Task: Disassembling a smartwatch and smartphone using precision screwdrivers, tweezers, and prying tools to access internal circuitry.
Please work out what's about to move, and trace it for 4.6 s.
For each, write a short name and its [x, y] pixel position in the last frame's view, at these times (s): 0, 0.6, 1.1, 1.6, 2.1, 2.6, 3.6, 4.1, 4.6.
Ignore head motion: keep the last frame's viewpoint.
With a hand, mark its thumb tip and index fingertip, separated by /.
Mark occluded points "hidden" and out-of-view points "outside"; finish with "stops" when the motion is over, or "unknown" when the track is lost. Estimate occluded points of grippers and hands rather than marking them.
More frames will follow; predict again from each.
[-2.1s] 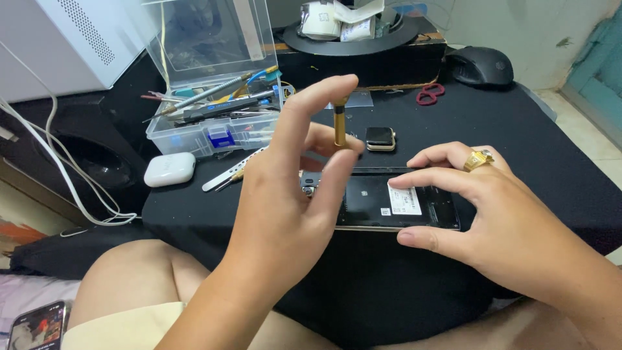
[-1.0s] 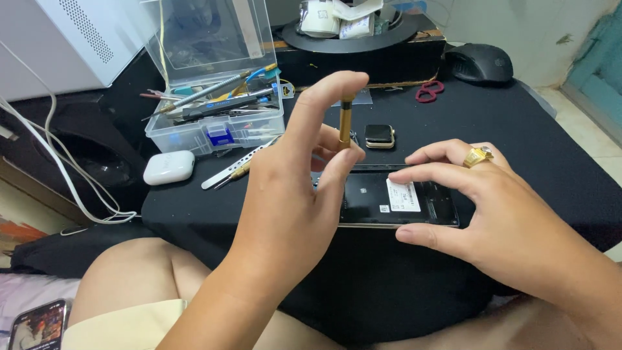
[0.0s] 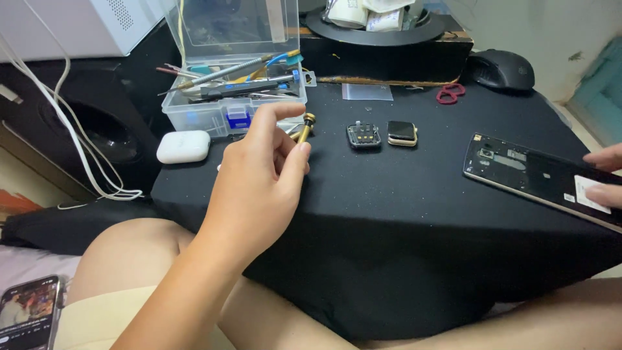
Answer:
gold screwdriver with black collar: [303, 138] [308, 147] [285, 154] [286, 152] [296, 148] [305, 144] stops
black smartphone with back cover removed: [546, 182] [505, 139] [469, 112] [501, 121] [501, 121] [501, 121] [501, 121] [501, 121] [438, 115]
gold smartwatch body: [402, 134] [402, 134] [402, 134] [402, 134] [421, 176] [423, 138] [416, 136] stops
black smartwatch screen: [401, 130] [401, 130] [401, 130] [401, 130] [421, 173] [423, 134] [417, 132] stops
open gray smartwatch case: [363, 136] [363, 136] [363, 136] [363, 136] [363, 136] [373, 142] [394, 183] stops
curved silver tweezers: [269, 148] [269, 148] [269, 148] [269, 148] [269, 148] [269, 148] [274, 140] [273, 142] [258, 133]
left hand: [302, 148]/[305, 115] [309, 160]/[317, 139] [292, 163]/[300, 148] [300, 152]/[302, 135] [366, 167]/[360, 117] [376, 165]/[362, 109] [269, 149]/[265, 142] [263, 150]/[257, 152] [252, 148]/[238, 153]
right hand: [575, 199]/[572, 161] [488, 157]/[502, 123] [461, 128]/[459, 101] [393, 150]/[393, 102] [425, 195]/[418, 133] [404, 163]/[407, 120] [381, 212]/[373, 163] [457, 127]/[461, 96] [443, 131]/[433, 110]

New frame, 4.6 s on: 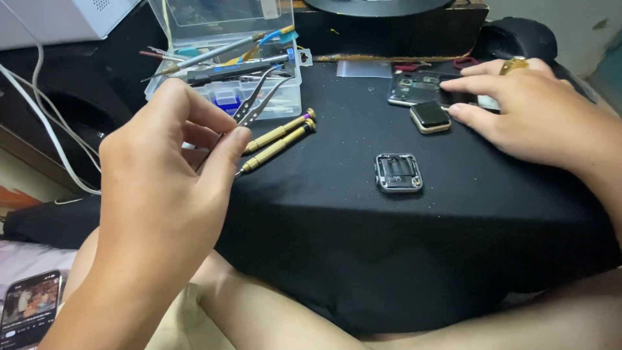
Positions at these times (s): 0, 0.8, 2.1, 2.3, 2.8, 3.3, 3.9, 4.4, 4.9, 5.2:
black smartphone with back cover removed: [452, 91] [452, 93] [452, 93] [452, 93] [452, 93] [452, 93] [452, 93] [438, 93] stops
gold smartwatch body: [430, 119] [461, 130] [477, 128] [477, 128] [477, 128] [466, 125] [484, 138] stops
black smartwatch screen: [430, 114] [467, 126] [499, 94] [500, 92] [489, 108] [490, 118] [491, 134] stops
curved silver tweezers: [243, 117] [298, 163] [300, 160] [302, 160] [300, 160] [300, 158] [299, 159] [301, 158] [315, 175] [314, 169]
left hand: [243, 134]/[228, 141] [313, 167]/[322, 161] [307, 162]/[324, 153] [308, 162]/[326, 154] [306, 163]/[323, 157] [306, 161]/[323, 156] [305, 160]/[324, 156] [306, 160]/[325, 155] [329, 175]/[335, 163] [322, 171]/[334, 166]
right hand: [456, 110]/[445, 88] [450, 143]/[437, 109] [523, 89]/[527, 65] [496, 100]/[503, 84] [490, 85]/[488, 96] [475, 120]/[456, 104] [456, 90]/[464, 63] [434, 114]/[430, 72] [398, 203]/[394, 141] [391, 200]/[380, 160]

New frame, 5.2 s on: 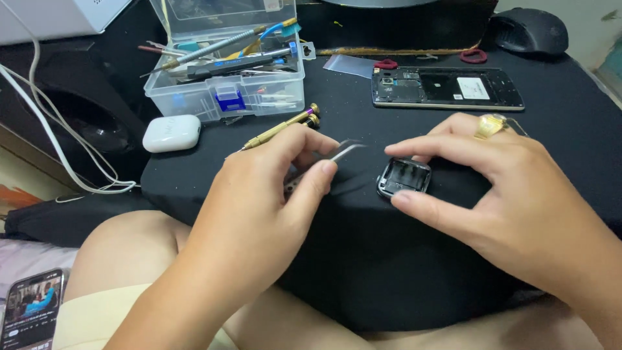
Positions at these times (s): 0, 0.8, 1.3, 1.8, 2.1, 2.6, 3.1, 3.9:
curved silver tweezers: [319, 166] [335, 186] [340, 185] [340, 181] [341, 179] [342, 182] [230, 128] [216, 160]
black pry tool with blue logo and metal blade: [226, 67] [226, 67] [226, 67] [226, 67] [226, 67] [226, 67] [226, 67] [252, 63]
left hand: [328, 168]/[340, 162] [361, 188]/[370, 179] [360, 187]/[370, 183] [360, 187]/[369, 185] [359, 187]/[368, 182] [363, 187]/[368, 191] [239, 135]/[251, 113] [240, 65]/[250, 48]
right hand: [399, 198]/[387, 156] [424, 164]/[411, 159] [426, 193]/[425, 187] [413, 201]/[424, 190] [415, 203]/[439, 214] [408, 202]/[431, 207] [410, 203]/[436, 215] [412, 207]/[430, 211]

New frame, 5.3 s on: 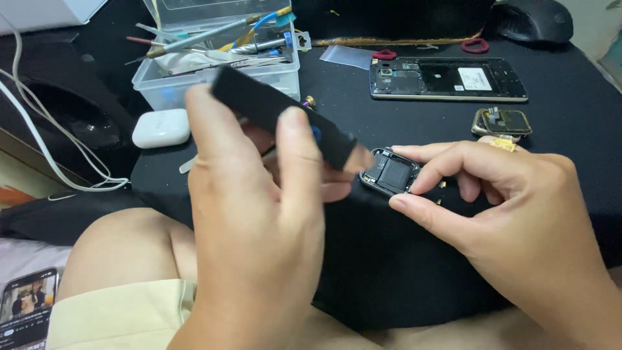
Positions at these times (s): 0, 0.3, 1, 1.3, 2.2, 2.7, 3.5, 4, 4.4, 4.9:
curved silver tweezers: [189, 165] [189, 165] [189, 165] [189, 165] [189, 165] [189, 165] [189, 165] [224, 135] [196, 90] [275, 142]
black pry tool with blue logo and metal blade: [290, 119] [313, 117] [327, 119] [313, 121] [317, 126] [224, 74] [210, 39] stops
small black smartwatch battery: [395, 175] [396, 174] [397, 174] [396, 174] [404, 169] [413, 174] [411, 172] stops
left hand: [295, 112]/[266, 113] [326, 117]/[289, 115] [339, 119]/[302, 123] [322, 114]/[290, 119] [324, 113]/[293, 122] [214, 62]/[212, 49] [208, 104]/[215, 101] [229, 142]/[223, 147] [182, 100]/[198, 92] [276, 146]/[291, 147]
right hand: [399, 203]/[422, 207] [397, 202]/[421, 205] [396, 202]/[416, 199] [397, 201]/[418, 198] [400, 202]/[384, 146] [404, 202]/[406, 162] [403, 201]/[401, 157] stops

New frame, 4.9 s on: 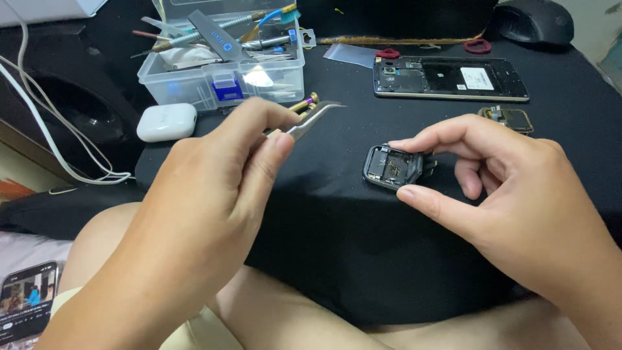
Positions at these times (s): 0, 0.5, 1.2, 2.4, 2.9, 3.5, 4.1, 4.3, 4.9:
curved silver tweezers: [294, 131] [321, 152] [322, 154] [335, 153] [340, 154] [340, 155] [334, 158] [350, 177] [351, 169]
small black smartwatch battery: [413, 169] [414, 167] [414, 167] [414, 165] [414, 166] [412, 166] [405, 165] [407, 165] [401, 157]
left hand: [283, 142]/[297, 142] [322, 154]/[329, 159] [338, 163]/[344, 165] [353, 166]/[360, 164] [354, 162]/[354, 171] [352, 165]/[356, 171] [352, 171]/[352, 165] [370, 191]/[367, 173] [361, 176]/[360, 174]

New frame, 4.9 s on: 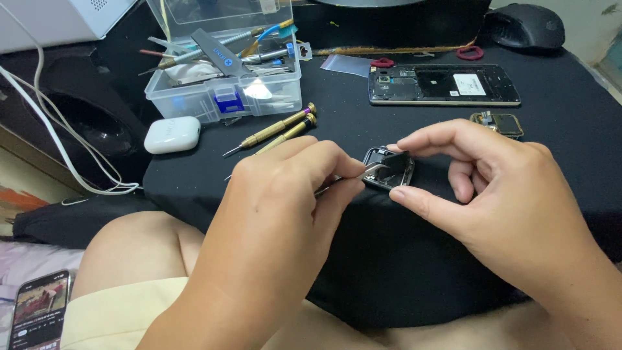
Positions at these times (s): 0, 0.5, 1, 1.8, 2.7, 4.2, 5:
curved silver tweezers: [335, 181] [341, 95] [363, 68] [384, 41] [320, 133] hidden hidden
black pry tool with blue logo and metal blade: [219, 52] [219, 52] [219, 52] [219, 52] [219, 52] [206, 66] [192, 46]
small black smartwatch battery: [393, 165] [376, 92] [433, 80] [428, 85] stops
left hand: [354, 184]/[353, 183] [341, 98]/[344, 104] [412, 70]/[413, 81] [376, 43]/[371, 44] [324, 138]/[325, 150] [206, 61]/[208, 51] [200, 27]/[190, 15]
right hand: [399, 194]/[399, 151] [400, 197]/[408, 140] [401, 195]/[404, 148] [399, 196]/[400, 153] [393, 197]/[394, 152] stops

